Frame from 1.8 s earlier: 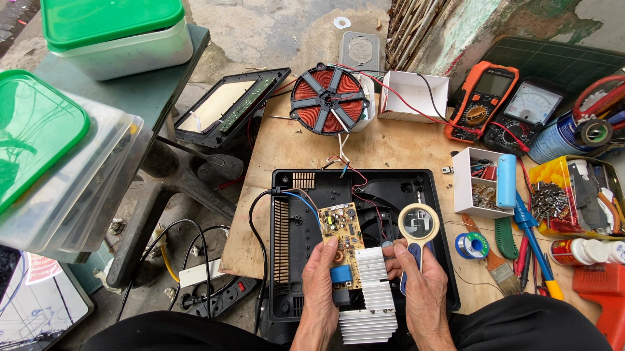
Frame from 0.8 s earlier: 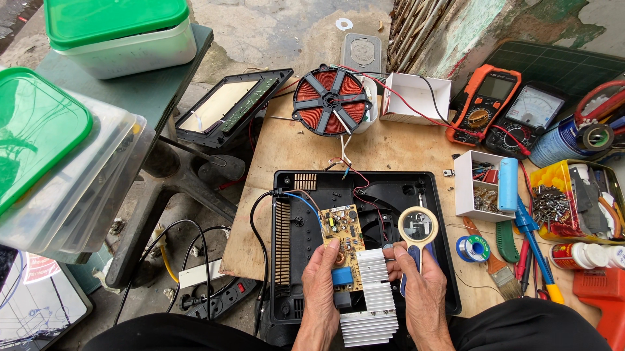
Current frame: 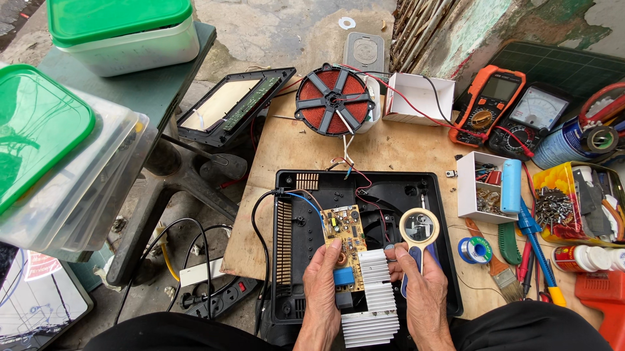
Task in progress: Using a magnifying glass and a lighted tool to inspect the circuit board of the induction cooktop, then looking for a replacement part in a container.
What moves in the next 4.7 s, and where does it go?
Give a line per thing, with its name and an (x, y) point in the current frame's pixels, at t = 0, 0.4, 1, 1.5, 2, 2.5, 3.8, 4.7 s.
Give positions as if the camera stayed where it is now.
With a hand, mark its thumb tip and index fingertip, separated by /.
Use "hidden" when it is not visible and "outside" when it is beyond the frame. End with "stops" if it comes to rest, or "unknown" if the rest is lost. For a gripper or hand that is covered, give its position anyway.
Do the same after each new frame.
left hand: (337, 241)/(342, 246) (337, 240)/(344, 248) (337, 240)/(345, 249) (335, 240)/(347, 241) (335, 240)/(347, 242) (335, 240)/(347, 241) (335, 239)/(343, 240) (339, 234)/(362, 234)

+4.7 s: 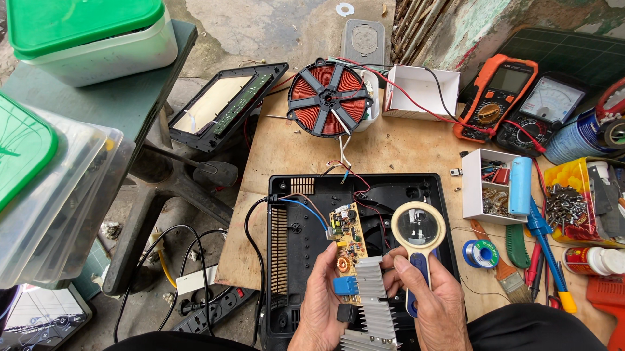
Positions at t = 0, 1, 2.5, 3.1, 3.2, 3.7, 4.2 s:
circuit board with silver heatsink: (358, 279) (359, 276) (354, 268) (350, 269) stops
magnifying glass with cream and blue handle: (418, 250) (416, 248) (384, 236) (382, 240) (382, 240) (380, 238) (371, 234)
left hand: (334, 244)/(359, 242) (331, 241)/(344, 232) (315, 245)/(340, 242) (314, 247)/(343, 246) (314, 247)/(345, 246) (315, 246)/(344, 245) (314, 245)/(348, 250)
right hand: (399, 260)/(388, 256) (401, 257)/(392, 255) (373, 248)/(375, 242) (371, 249)/(369, 263) (371, 248)/(369, 267) (373, 246)/(367, 265) (365, 243)/(362, 250)

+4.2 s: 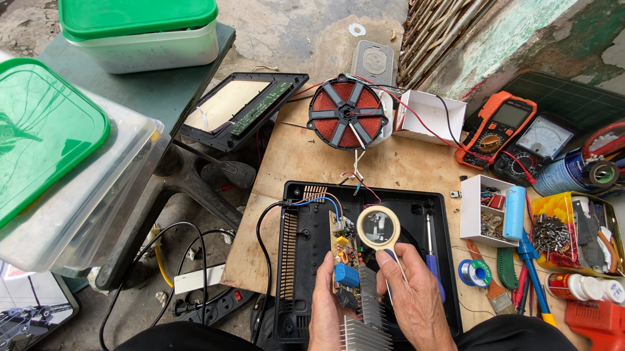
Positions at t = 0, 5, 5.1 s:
magnifying glass with cream and blue handle: (385, 247) hidden (355, 262)

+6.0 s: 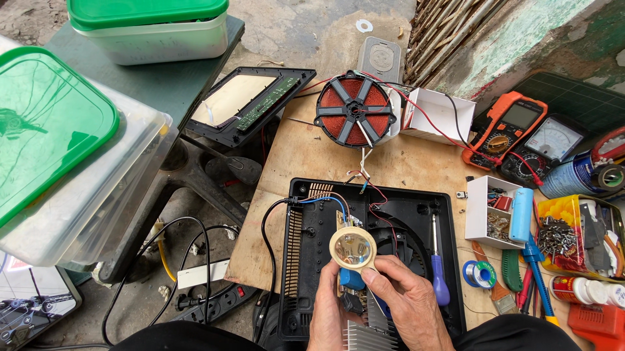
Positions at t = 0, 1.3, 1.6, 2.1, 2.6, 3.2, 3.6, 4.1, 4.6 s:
circuit board with silver heatsink: (360, 288) (367, 285) (367, 286) (365, 283) (376, 266) (367, 250) (363, 242) (358, 238) (357, 236)
magnifying glass with cream and blue handle: (363, 265) (397, 244) (408, 241) (402, 245) (406, 232) (402, 226) (413, 227) (415, 233) (407, 230)
left hand: (336, 255)/(357, 257) (336, 258)/(357, 262) (337, 265)/(348, 270) (344, 264)/(349, 253) (384, 252)/(364, 230) (395, 239)/(376, 218) (390, 230)/(369, 201) (381, 224)/(362, 203) (382, 223)/(362, 200)
right hand: (365, 274)/(355, 267) (397, 250)/(386, 243) (409, 244)/(403, 235) (404, 248)/(389, 241) (408, 237)/(391, 230) (407, 231)/(394, 229) (418, 229)/(399, 225) (419, 240)/(402, 227) (413, 236)/(395, 226)

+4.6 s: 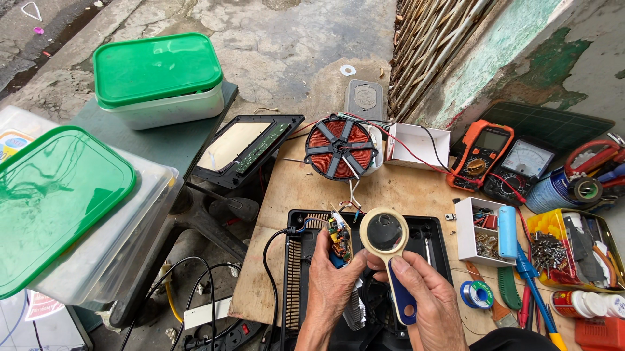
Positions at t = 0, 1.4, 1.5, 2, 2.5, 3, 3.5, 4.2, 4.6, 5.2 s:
circuit board with silver heatsink: (347, 263) (344, 276) (343, 275) (342, 276) (341, 276) (341, 277) (342, 278) (349, 262) (363, 258) (364, 295)
magnifying glass with cream and blue handle: (392, 254) (342, 267) (346, 262) (345, 263) (344, 264) (345, 263) (345, 263) (411, 250) (405, 261) (413, 271)
left hand: (367, 250)/(349, 230) (369, 253)/(353, 264) (368, 254)/(358, 250) (368, 250)/(358, 256) (367, 251)/(358, 255) (367, 251)/(357, 256) (363, 253)/(358, 255) (332, 241)/(340, 222) (342, 243)/(340, 227) (344, 273)/(348, 268)
right hand: (396, 260)/(382, 252) (349, 272)/(335, 276) (350, 268)/(335, 273) (351, 268)/(334, 267) (351, 268)/(334, 267) (350, 270)/(335, 268) (351, 269)/(336, 268) (387, 260)/(390, 254) (378, 263)/(386, 266) (389, 272)/(396, 279)

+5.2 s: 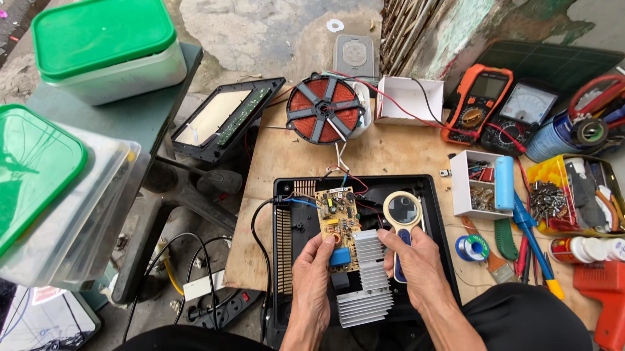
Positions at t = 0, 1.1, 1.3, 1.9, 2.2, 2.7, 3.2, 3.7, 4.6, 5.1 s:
circuit board with silver heatsink: (353, 254) (359, 268) (359, 267) (354, 251) (355, 230) (362, 218) (350, 230) (337, 239) (338, 246) (338, 245)
magnifying glass with cream and blue handle: (402, 227) (405, 237) (402, 236) (395, 244) (394, 209) (409, 192) (385, 194) (371, 215) (356, 250) (357, 249)
left hand: (331, 234)/(336, 230) (340, 245)/(344, 228) (340, 244)/(347, 226) (352, 240)/(339, 211) (345, 232)/(328, 207) (339, 215)/(336, 218) (327, 206)/(323, 192) (327, 210)/(325, 197) (325, 210)/(327, 196) (326, 208)/(330, 195)
right hand: (378, 230)/(386, 236) (383, 242)/(381, 241) (381, 244)/(380, 247) (376, 255)/(380, 243) (377, 220)/(378, 218) (392, 198)/(391, 198) (386, 195)/(378, 211) (373, 213)/(365, 231) (357, 243)/(357, 262) (358, 243)/(361, 265)

